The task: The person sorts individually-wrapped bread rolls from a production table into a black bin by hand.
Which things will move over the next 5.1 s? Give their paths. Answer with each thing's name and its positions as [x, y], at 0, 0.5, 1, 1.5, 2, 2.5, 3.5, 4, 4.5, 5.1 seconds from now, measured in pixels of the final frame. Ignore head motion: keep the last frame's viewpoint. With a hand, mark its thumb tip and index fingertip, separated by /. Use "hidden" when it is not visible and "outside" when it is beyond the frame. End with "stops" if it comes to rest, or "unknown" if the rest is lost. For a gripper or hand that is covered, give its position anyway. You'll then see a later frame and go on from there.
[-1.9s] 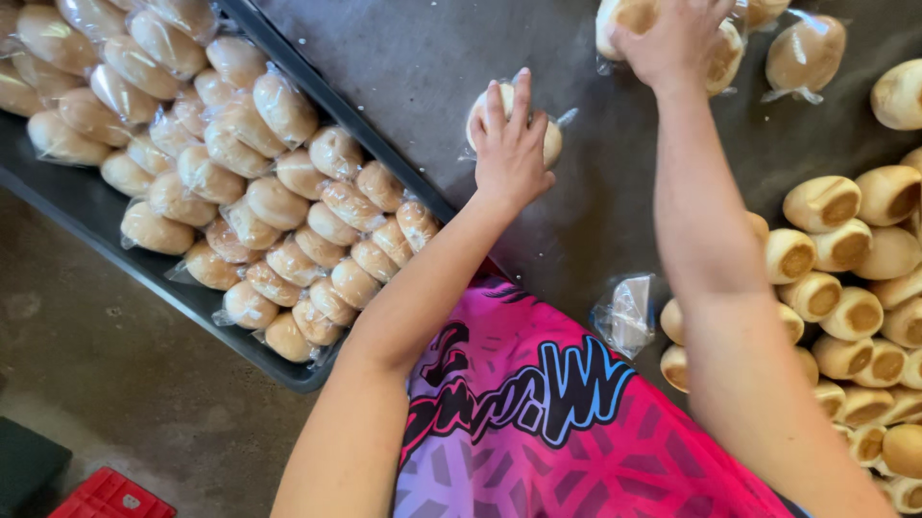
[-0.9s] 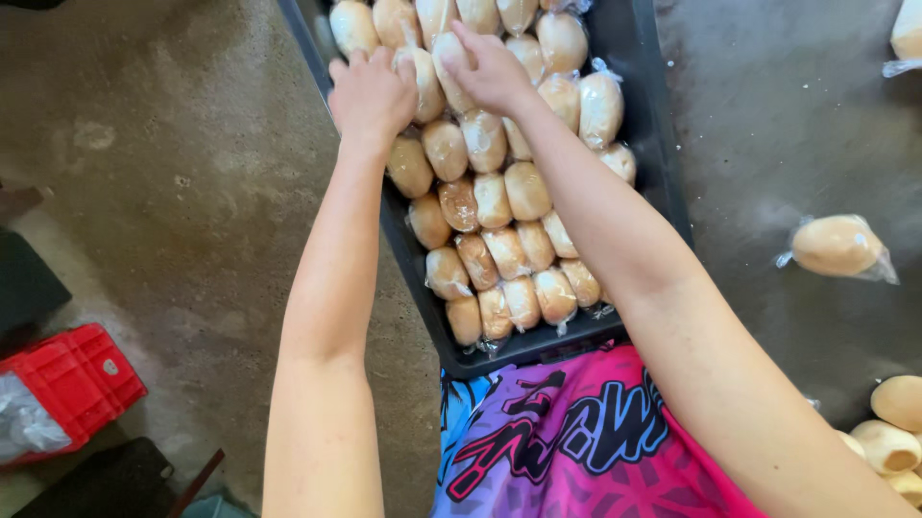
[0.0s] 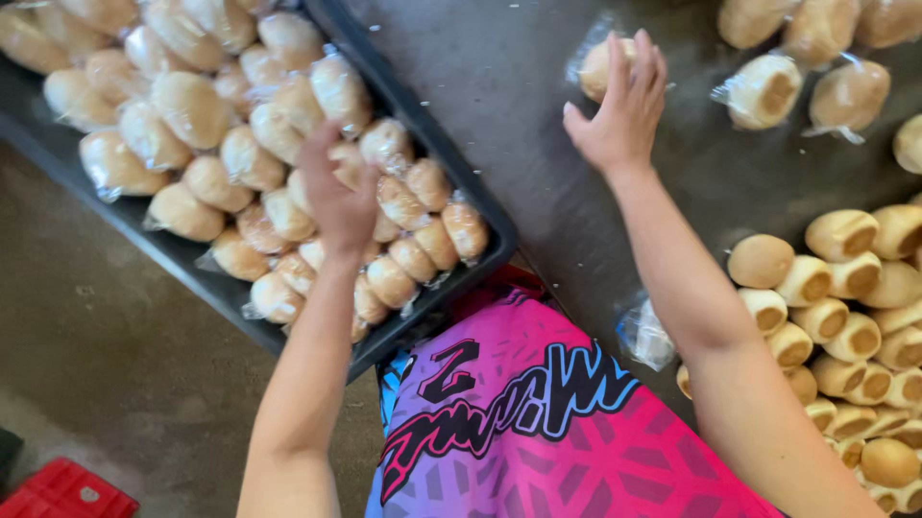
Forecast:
wrapped bread roll: [612, 69] [651, 139] [661, 138] [622, 136] [580, 127] [170, 85] [235, 84] stops
wrapped bread roll: [764, 91] [774, 98] [739, 125] [610, 167] [599, 159] [219, 73] [267, 46] stops
wrapped bread roll: [849, 96] [849, 96] [849, 96] [849, 96] [730, 139] [368, 103] [307, 29] stops
wrapped bread roll: hidden hidden hidden hidden hidden hidden outside outside [528, 76] [538, 116]
wrapped bread roll: hidden hidden hidden hidden hidden hidden hidden outside [635, 17] [579, 129]
left hand: [371, 158]/[331, 121] [572, 158]/[575, 111] [573, 150]/[562, 107] [596, 197]/[590, 135] [580, 189]/[569, 139] [271, 77]/[208, 73] [252, 131]/[212, 107] [282, 157]/[224, 139] [551, 113]/[506, 56] [552, 176]/[550, 95]
right hand: [567, 106]/[604, 40] [743, 94]/[795, 74] [691, 143]/[728, 93] [608, 164]/[619, 145] [705, 155]/[758, 115] [389, 135]/[416, 47] outside outside outside [636, 130]/[580, 138]

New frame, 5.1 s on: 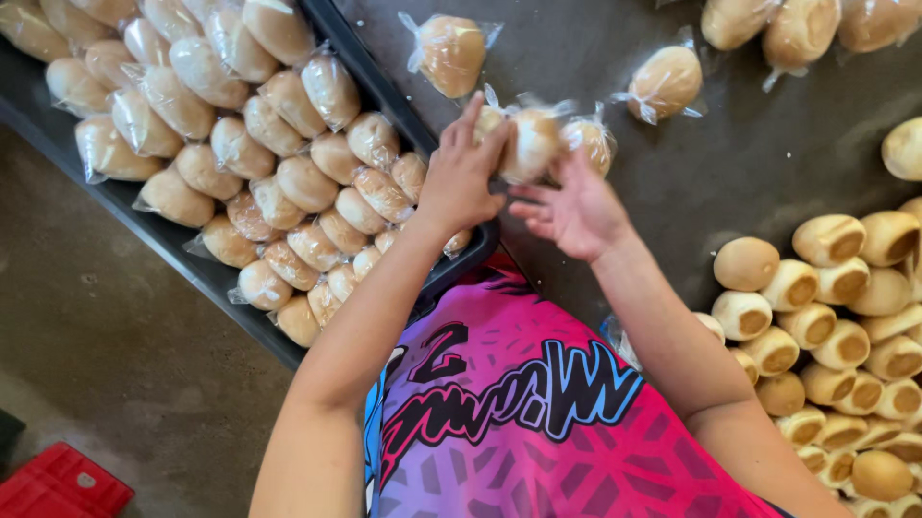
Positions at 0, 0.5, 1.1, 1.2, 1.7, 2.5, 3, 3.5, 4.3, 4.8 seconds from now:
wrapped bread roll: [490, 129] [467, 122] [256, 109] [219, 106] [18, 94] [12, 113] stops
wrapped bread roll: [530, 144] [520, 144] [101, 91] [59, 81] [90, 76] [54, 82] stops
wrapped bread roll: [586, 145] [565, 152] [96, 63] [115, 62] [171, 61] [130, 53] [96, 45] stops
wrapped bread roll: [451, 55] [451, 55] [451, 55] [451, 55] [451, 55] [451, 62] [447, 95] [470, 84] hidden hidden
wrapped bread roll: hidden hidden [528, 145] [528, 145] [528, 145] [528, 145] [522, 116] [511, 111] [199, 13] [165, 21]
wrapped bread roll: [664, 82] [664, 82] [664, 82] [664, 82] [664, 82] [664, 82] [664, 82] [664, 82] outside outside
left hand: [506, 188]/[501, 110] [522, 177]/[510, 110] [38, 79]/[62, 57] [15, 66]/[28, 52] [115, 81]/[43, 59] [304, 140]/[234, 98] [479, 113]/[449, 60] [522, 158]/[504, 86] [225, 5]/outside unknown
right hand: [585, 147]/[534, 152] [551, 176]/[581, 128] [128, 44]/[113, 21] unknown

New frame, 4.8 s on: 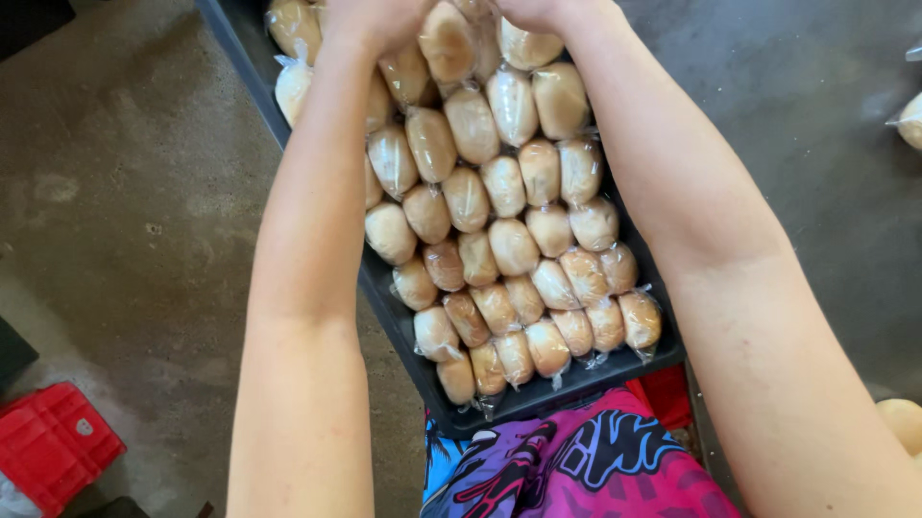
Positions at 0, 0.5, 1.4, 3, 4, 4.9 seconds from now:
wrapped bread roll: hidden hidden [410, 54] [411, 32] stops
wrapped bread roll: [515, 62] [462, 51] [453, 59] hidden hidden hidden
wrapped bread roll: [646, 68] [555, 24] stops
wrapped bread roll: hidden hidden hidden [899, 183] [723, 248] [726, 219]
wrapped bread roll: hidden hidden hidden [901, 112] [795, 249] [755, 251]

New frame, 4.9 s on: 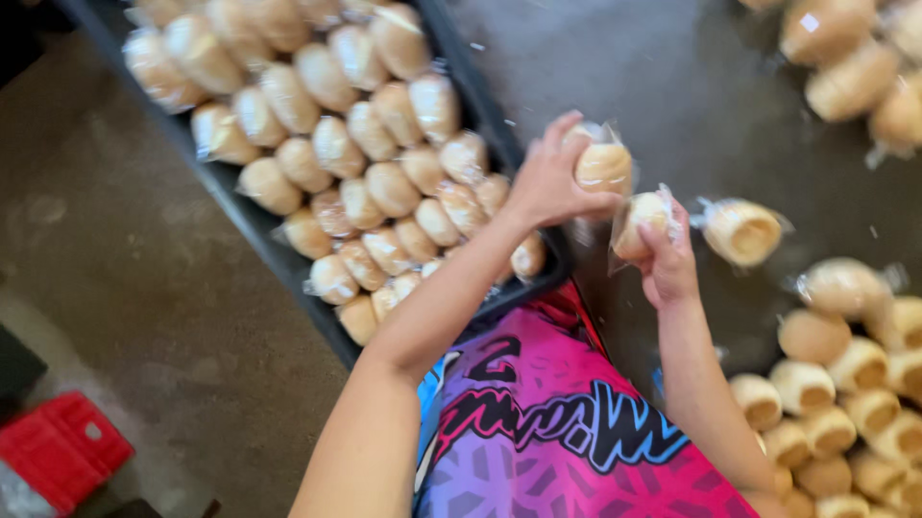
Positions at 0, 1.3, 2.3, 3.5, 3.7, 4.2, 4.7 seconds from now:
wrapped bread roll: [576, 144] outside [89, 37] stops
wrapped bread roll: [604, 168] hidden [128, 13] stops
wrapped bread roll: [643, 226] outside hidden hidden hidden outside outside
wrapped bread roll: [742, 232] [742, 232] [594, 197] [533, 122] outside outside outside
wrapped bread roll: hidden hidden [793, 87] [653, 211] [526, 199] hidden hidden
left hand: [603, 199]/[584, 140] [210, 8]/outside [599, 219]/[589, 171] [537, 125]/[512, 75] outside outside outside
right hand: [639, 222]/[656, 190] [208, 8]/outside [757, 93]/[811, 75] [676, 228]/[670, 177] [548, 198]/[525, 143] outside unknown

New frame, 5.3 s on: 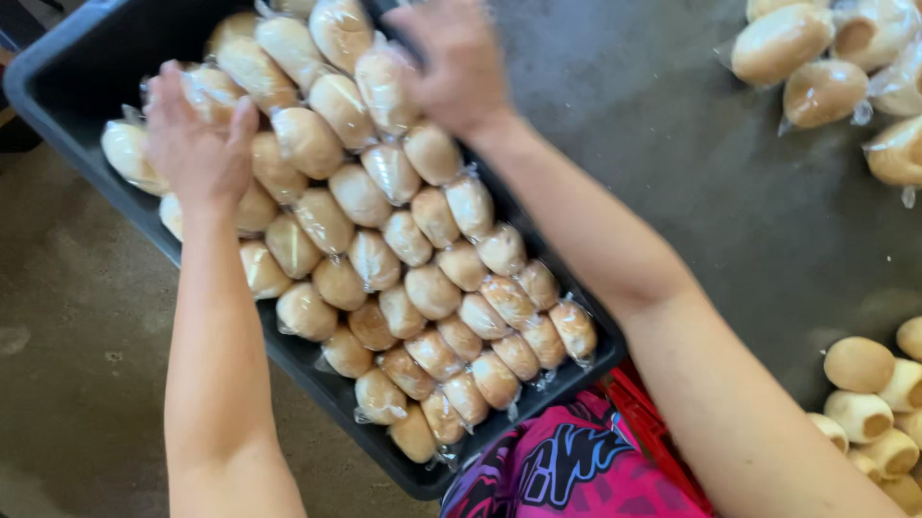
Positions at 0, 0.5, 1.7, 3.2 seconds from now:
left hand: [251, 109]/[169, 65] [568, 224]/[550, 184] [88, 92]/[43, 105] unknown

